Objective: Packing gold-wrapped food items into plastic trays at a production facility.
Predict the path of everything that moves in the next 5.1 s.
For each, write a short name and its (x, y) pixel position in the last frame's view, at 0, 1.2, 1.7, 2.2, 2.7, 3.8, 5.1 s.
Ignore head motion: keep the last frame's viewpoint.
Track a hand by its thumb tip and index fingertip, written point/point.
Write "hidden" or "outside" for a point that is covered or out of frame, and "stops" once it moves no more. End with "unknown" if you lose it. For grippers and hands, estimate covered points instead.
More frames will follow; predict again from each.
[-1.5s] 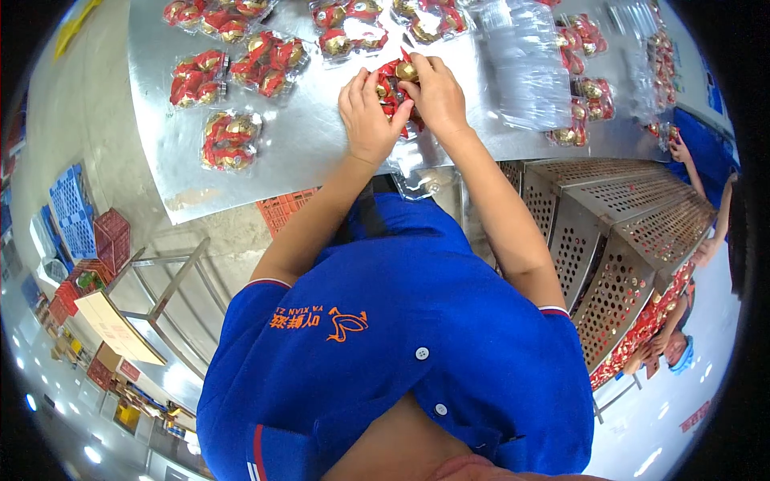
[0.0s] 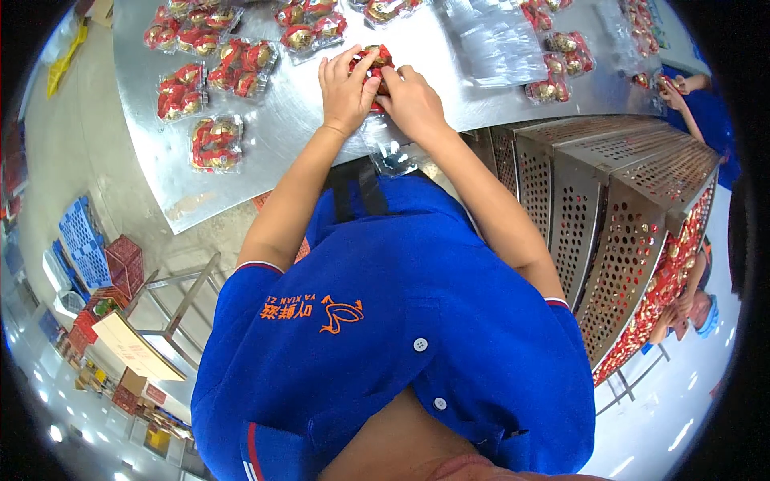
clear plastic clamshell tray with red-gold packets: (379, 91) (373, 91) (365, 103) (366, 99) (375, 95) (378, 103) (381, 104)
left hand: (383, 79)/(377, 53) (395, 87)/(379, 55) (345, 67)/(348, 46) (352, 83)/(352, 78) (355, 80)/(361, 80) (368, 75)/(357, 75) (355, 109)/(352, 117)
right hand: (386, 92)/(389, 78) (415, 151)/(419, 131) (381, 76)/(397, 73) (383, 74)/(396, 77) (389, 75)/(388, 76) (385, 84)/(385, 83) (409, 104)/(406, 108)

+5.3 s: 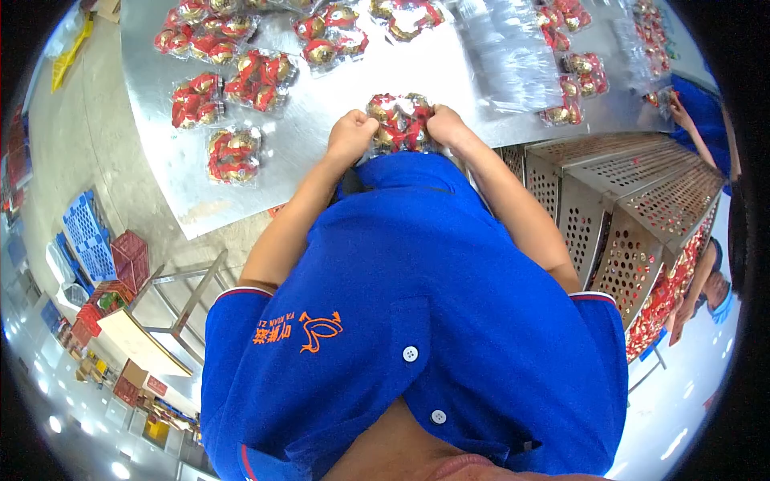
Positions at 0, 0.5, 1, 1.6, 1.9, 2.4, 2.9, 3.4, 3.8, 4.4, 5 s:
clear plastic clamshell tray with red-gold packets: (401, 123) (410, 86) (456, 66) outside outside outside stops
clear plastic clamshell tray: hidden hidden hidden hidden hidden (518, 73) (410, 92) (372, 98) (520, 240) (520, 240) (505, 173)
red and gold wrapped packet: hidden hidden hidden hidden hidden hidden hidden hidden hidden (653, 302) (602, 282)
left hand: (372, 123)/(369, 129) (373, 91)/(372, 89) (384, 83)/(379, 70) outside outside (494, 94)/(475, 66) (384, 101)/(370, 90) (350, 95)/(333, 88) (594, 176)/(613, 170) (393, 135)/(383, 98) (367, 116)/(374, 94)
right hand: (421, 118)/(421, 119) (457, 82)/(452, 72) (461, 80)/(462, 63) (528, 91)/(543, 79) (536, 89)/(548, 81) (550, 88)/(550, 84) (446, 116)/(449, 100) (652, 281)/(660, 282) (632, 281)/(647, 282) (643, 306)/(659, 303) (595, 328)/(621, 280)

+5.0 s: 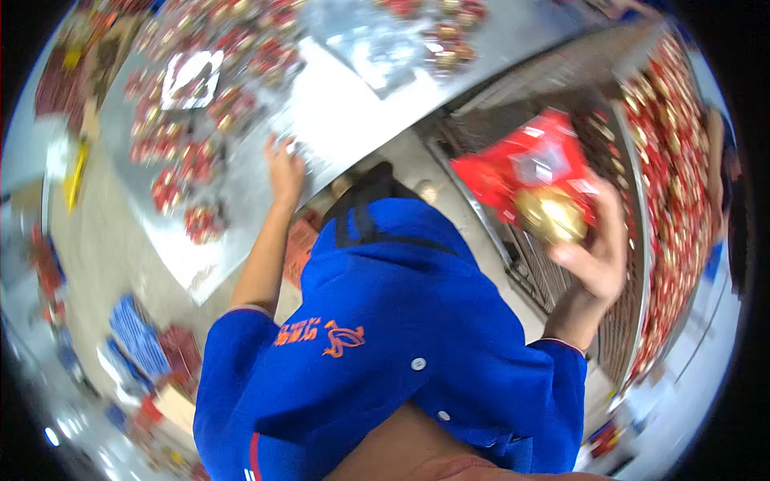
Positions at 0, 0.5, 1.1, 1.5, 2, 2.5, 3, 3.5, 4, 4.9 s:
clear plastic clamshell tray: (308, 135) (258, 157) (246, 144) (325, 124) (366, 145) (289, 146) (246, 168) (241, 166) (244, 171) (319, 162)
red and gold wrapped packet: (535, 183) (331, 137) (320, 140) (317, 145) (309, 137) (303, 148) (309, 159) (302, 157) (302, 164) hidden
red and gold wrapped packet: hidden hidden hidden hidden (658, 108) (614, 128) (304, 129) (291, 137) (301, 138) hidden
left hand: (295, 158)/(293, 138) (301, 158)/(304, 143) (298, 157)/(292, 142) (320, 147)/(310, 131) (311, 146)/(303, 132) (315, 153)/(300, 141) (312, 171)/(307, 157) (308, 169)/(303, 157) (301, 177)/(300, 163) (301, 140)/(286, 133)
right hand: (560, 249)/(572, 168) (330, 141)/(332, 125) (329, 144)/(328, 138) (328, 141)/(326, 132) (649, 110)/(666, 108) (645, 154)/(621, 93) (306, 128)/(308, 112) (300, 130)/(292, 119) (309, 135)/(292, 126) (437, 123)/(422, 96)

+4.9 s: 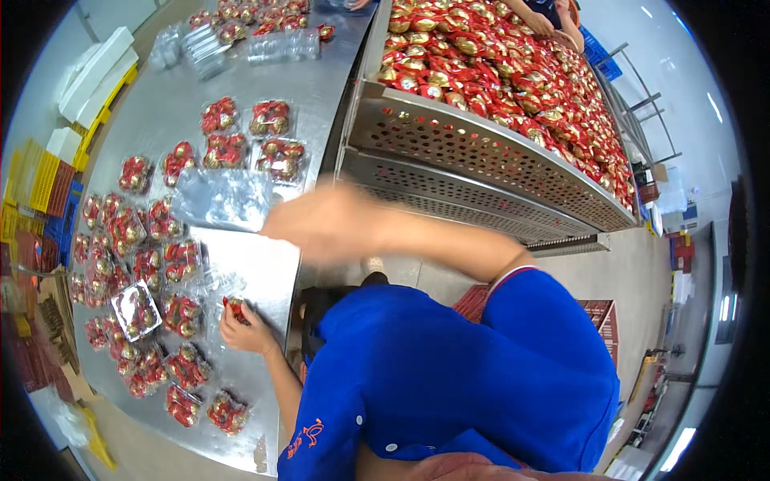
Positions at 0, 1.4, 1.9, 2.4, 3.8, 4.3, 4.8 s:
clear plastic clamshell tray: (244, 313) (260, 303) (271, 304) (259, 305) (258, 306) (260, 308) (266, 295)
red and gold wrapped packet: hidden (231, 302) (247, 306) (243, 304) (246, 308) (247, 311) hidden
red and gold wrapped packet: hidden hidden hidden hidden (419, 22) (449, 27) (232, 284)
left hand: (243, 303)/(230, 306) (268, 314)/(259, 310) (272, 318)/(264, 313) (272, 316)/(263, 313) (235, 312)/(225, 307) (235, 315)/(226, 310) (253, 299)/(244, 298)
right hand: (298, 228)/(274, 221) (226, 294)/(224, 286) (231, 293)/(237, 291) (244, 298)/(242, 295) (417, 33)/(422, 10) (474, 10)/(453, 10) (223, 272)/(221, 264)

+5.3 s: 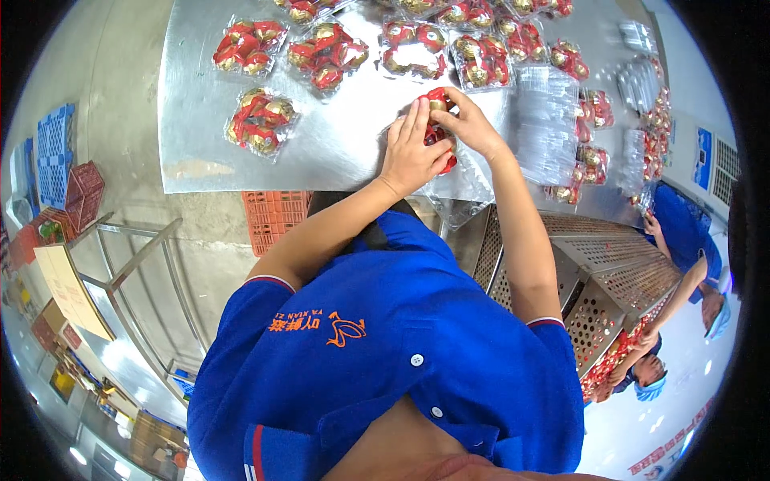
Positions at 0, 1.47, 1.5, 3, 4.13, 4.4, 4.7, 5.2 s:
clear plastic clamshell tray: (440, 156) (429, 155) (430, 157) (420, 146) (420, 150) (419, 150) (415, 155) (408, 158)
red and gold wrapped packet: (438, 106) (437, 125) (437, 126) hidden hidden hidden hidden hidden
left hand: (445, 154)/(452, 142) (440, 144)/(438, 112) (438, 143)/(437, 111) (390, 140)/(398, 126) (412, 112)/(420, 107) (426, 114)/(430, 107) (429, 139)/(424, 127) (425, 129)/(422, 127)
right hand: (434, 112)/(435, 95) (442, 155)/(447, 144) (446, 158)/(450, 145) (448, 152)/(444, 126) (456, 132)/(443, 124) (455, 147)/(453, 125) (437, 150)/(443, 141) (438, 152)/(435, 152)

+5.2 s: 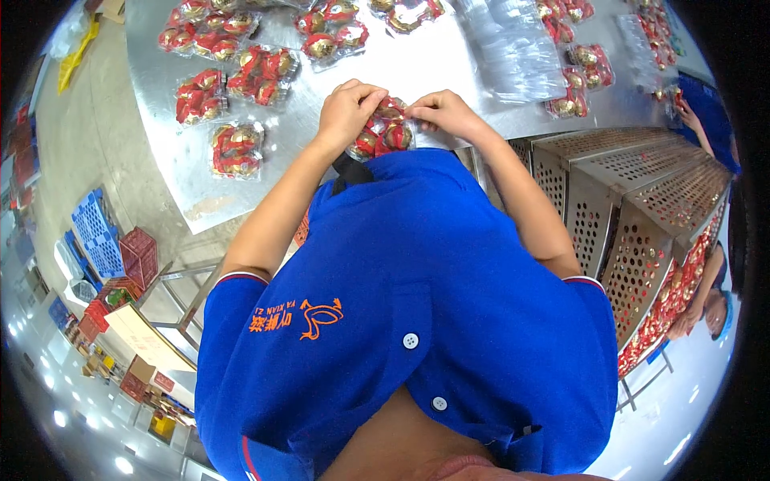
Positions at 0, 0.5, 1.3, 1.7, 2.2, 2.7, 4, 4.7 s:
clear plastic clamshell tray: (381, 129) (377, 128) (378, 127) (382, 128) (382, 126) (385, 121) (414, 194) (410, 196)
left hand: (383, 95)/(383, 94) (338, 90)/(340, 85) (353, 99)/(354, 108) (357, 98)/(349, 103) (358, 136)/(359, 135) (358, 130)/(358, 131) (396, 164)/(409, 134) (394, 161)/(406, 149)
right hand: (409, 111)/(409, 112) (381, 101)/(382, 92) (372, 95)/(372, 96) (375, 91)/(377, 88) (377, 103)/(377, 100) (409, 108)/(414, 113) (437, 168)/(434, 148) (430, 164)/(430, 154)

